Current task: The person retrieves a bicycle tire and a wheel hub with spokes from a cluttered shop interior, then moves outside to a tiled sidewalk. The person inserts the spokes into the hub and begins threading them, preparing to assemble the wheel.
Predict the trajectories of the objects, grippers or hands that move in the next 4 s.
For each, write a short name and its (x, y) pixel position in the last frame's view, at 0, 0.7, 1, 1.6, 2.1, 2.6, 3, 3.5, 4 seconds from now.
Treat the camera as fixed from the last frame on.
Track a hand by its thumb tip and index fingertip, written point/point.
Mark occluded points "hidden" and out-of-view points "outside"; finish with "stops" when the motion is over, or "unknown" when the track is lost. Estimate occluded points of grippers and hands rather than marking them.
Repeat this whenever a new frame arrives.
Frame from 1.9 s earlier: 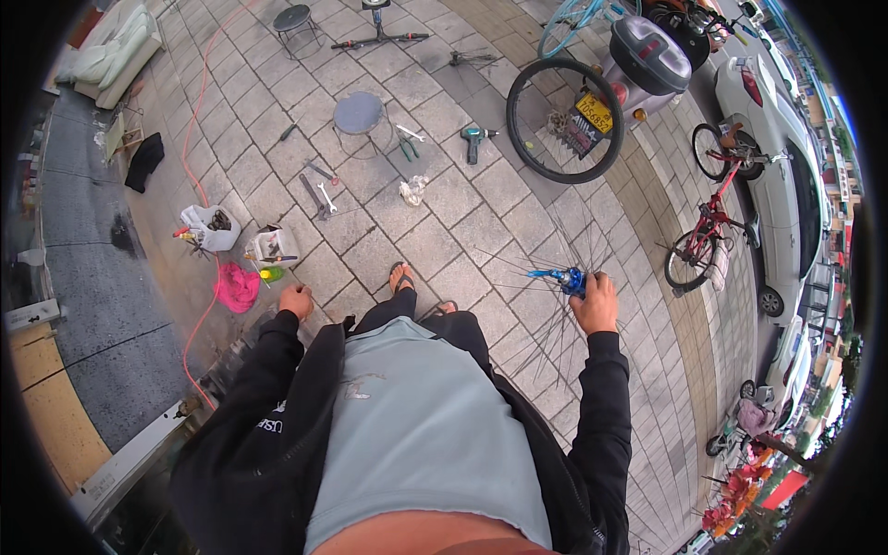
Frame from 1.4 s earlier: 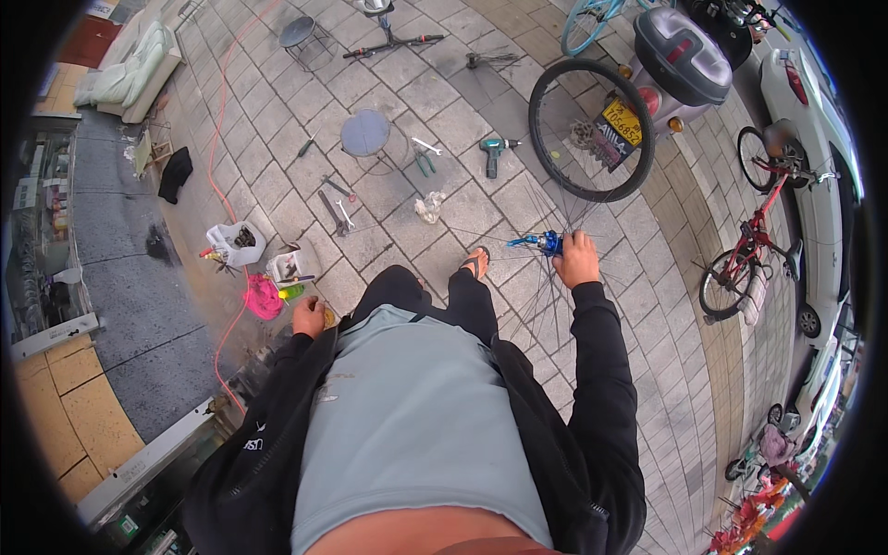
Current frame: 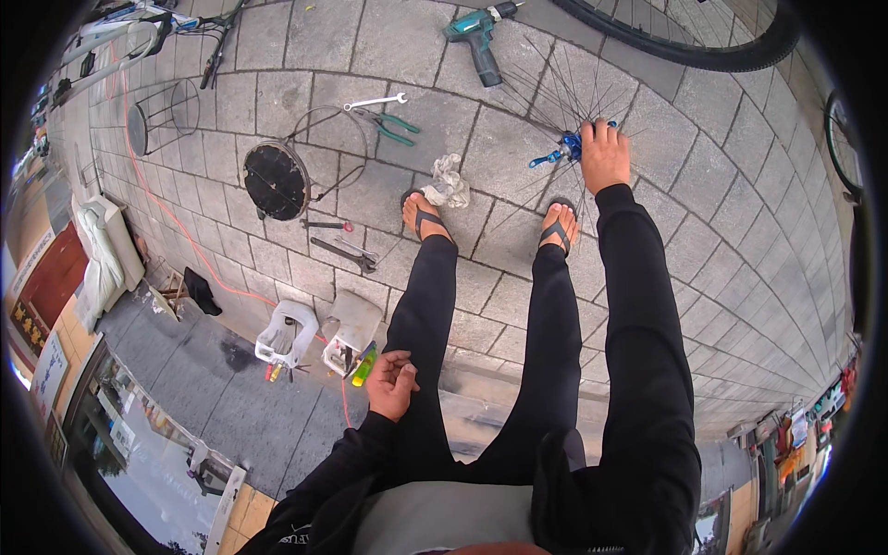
left hand: (411, 368)/(409, 355) (418, 359)/(416, 348) (410, 341)/(411, 333) (257, 256)/(269, 251) (311, 90)/(328, 90) (353, 33)/(363, 31) outside outside outside
right hand: (594, 147)/(591, 128) (592, 168)/(593, 144) (558, 241)/(566, 218) (539, 261)/(552, 258) (474, 31)/(501, 49) outside outside outside outside

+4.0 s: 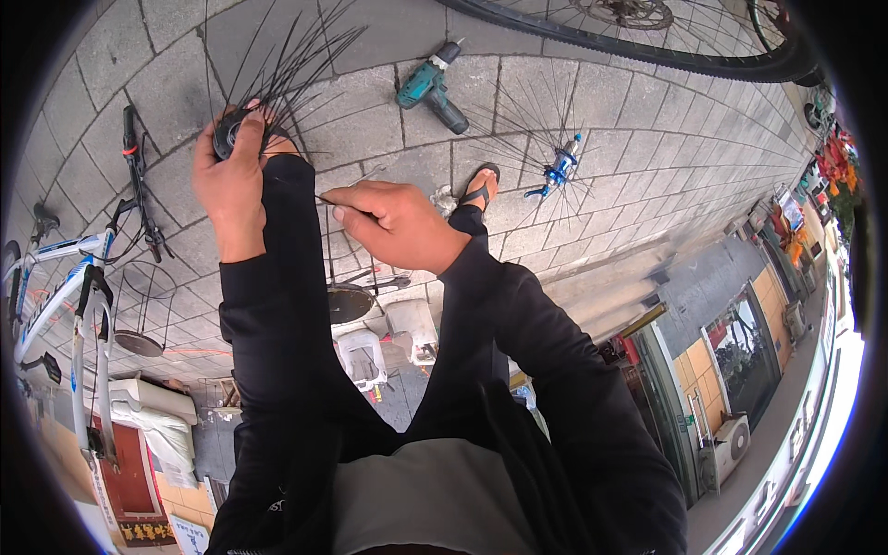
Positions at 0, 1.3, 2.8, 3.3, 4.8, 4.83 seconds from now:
black wheel hub with spokes: (239, 136) (305, 140) (583, 290) (684, 289) (659, 359) (657, 359)
left hand: (255, 111)/(239, 110) (352, 133)/(335, 118) (698, 401)/(682, 380) (703, 355)/(695, 344) (655, 383)/(661, 375) (654, 384)/(659, 376)
right hand: (350, 215)/(341, 199) (542, 152)/(545, 145) (465, 353)/(460, 349) (486, 363)/(481, 358) (555, 384)/(551, 381) (554, 384)/(550, 381)

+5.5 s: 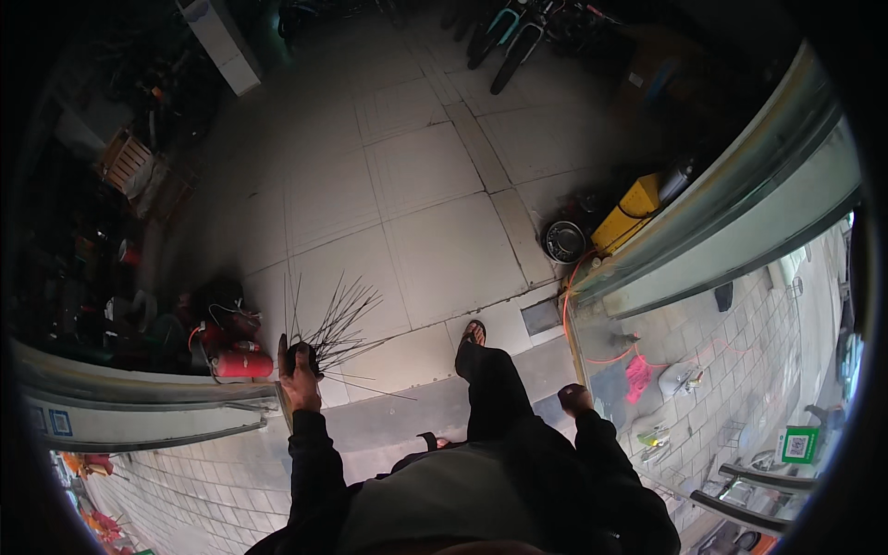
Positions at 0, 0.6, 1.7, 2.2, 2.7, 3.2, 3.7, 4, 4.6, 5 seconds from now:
black wheel hub with spokes: (302, 361) (336, 145) outside outside outside (720, 15) (750, 39) (755, 51) (760, 47) (763, 45)
left hand: (301, 349)/(283, 336) (347, 129)/(329, 125) outside outside outside (726, 16)/(732, 16) (752, 36)/(756, 37) (760, 43)/(764, 43) (753, 40)/(754, 39) (756, 40)/(758, 39)
right hand: (562, 392)/(563, 395) (552, 307)/(554, 315) (606, 105)/(606, 108) (648, 76)/(649, 83) (677, 77)/(677, 83) (713, 88)/(713, 91) (726, 103)/(726, 107) (732, 101)/(732, 106) (740, 103)/(740, 107) (738, 107)/(738, 111)

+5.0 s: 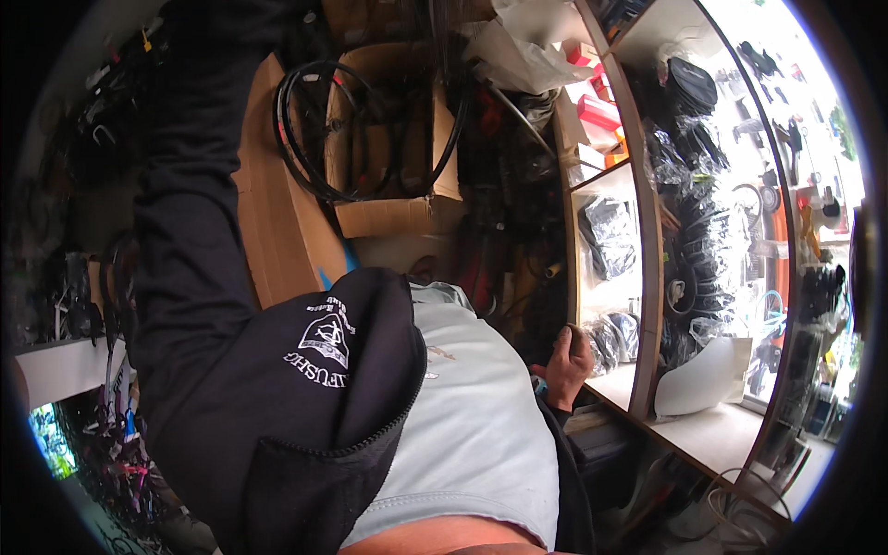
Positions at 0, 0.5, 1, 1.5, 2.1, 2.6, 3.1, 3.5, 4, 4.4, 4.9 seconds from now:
black wheel hub with spokes: outside outside outside hidden hidden hidden (783, 32) (771, 32) (753, 32) (752, 40) (751, 59)
right hand: (568, 332)/(567, 327) (557, 351)/(559, 346) (563, 333)/(565, 331) (547, 342)/(548, 343) (535, 363)/(535, 366) (538, 354)/(539, 358) (558, 328)/(558, 331) (564, 315)/(564, 318) (564, 306)/(564, 309) (563, 296)/(563, 299) (565, 295)/(566, 296)

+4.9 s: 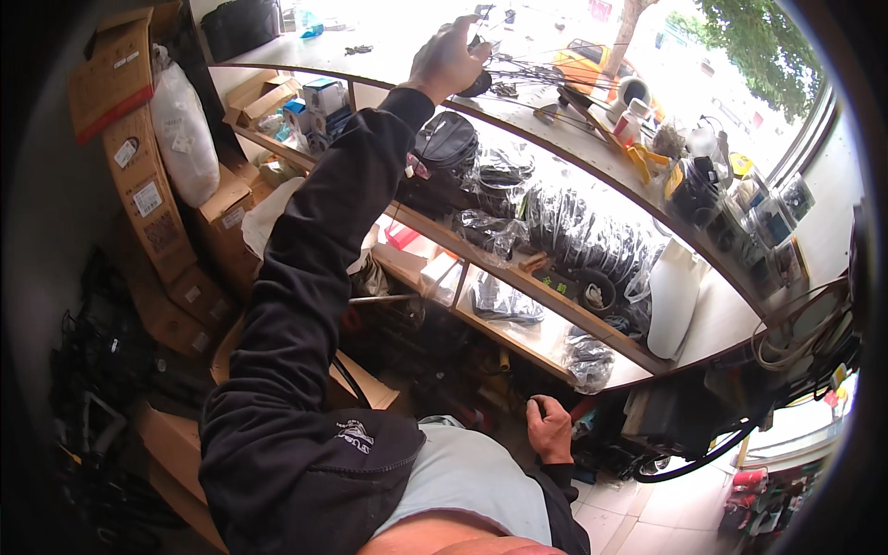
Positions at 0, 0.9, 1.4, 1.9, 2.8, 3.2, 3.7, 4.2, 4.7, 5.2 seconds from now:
left hand: (492, 48)/(468, 20) (502, 95)/(480, 25) (437, 130)/(420, 88) (475, 165)/(485, 172) (584, 148)/(554, 162) (560, 164)/(541, 183) (437, 324)/(444, 338) (368, 364)/(379, 370) (397, 375)/(412, 374) (366, 391)/(385, 386)
right hand: (534, 403)/(535, 399) (538, 407)/(539, 404) (524, 402)/(525, 399) (519, 397)/(521, 393) (531, 408)/(533, 405) (531, 405)/(533, 402) (525, 392)/(526, 385) (500, 373)/(500, 364) (549, 402)/(547, 394) (529, 394)/(525, 385)

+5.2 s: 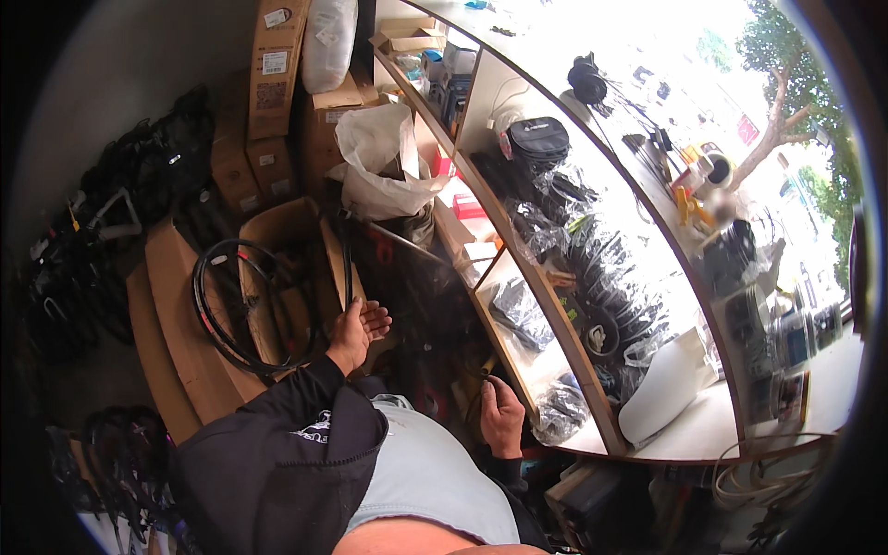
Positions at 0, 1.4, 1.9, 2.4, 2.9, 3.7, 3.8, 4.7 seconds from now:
left hand: (357, 297)/(376, 305) (369, 217)/(384, 224) (357, 250)/(374, 252) (355, 268)/(372, 271) (369, 317)/(384, 325) (487, 379)/(492, 391) (518, 423)/(519, 431) outside
right hand: (488, 386)/(491, 378) (463, 253)/(467, 252) (452, 261)/(452, 261) (451, 301)/(452, 297) (472, 404)/(476, 397) (522, 521)/(526, 518) (529, 549)/(531, 545) outside

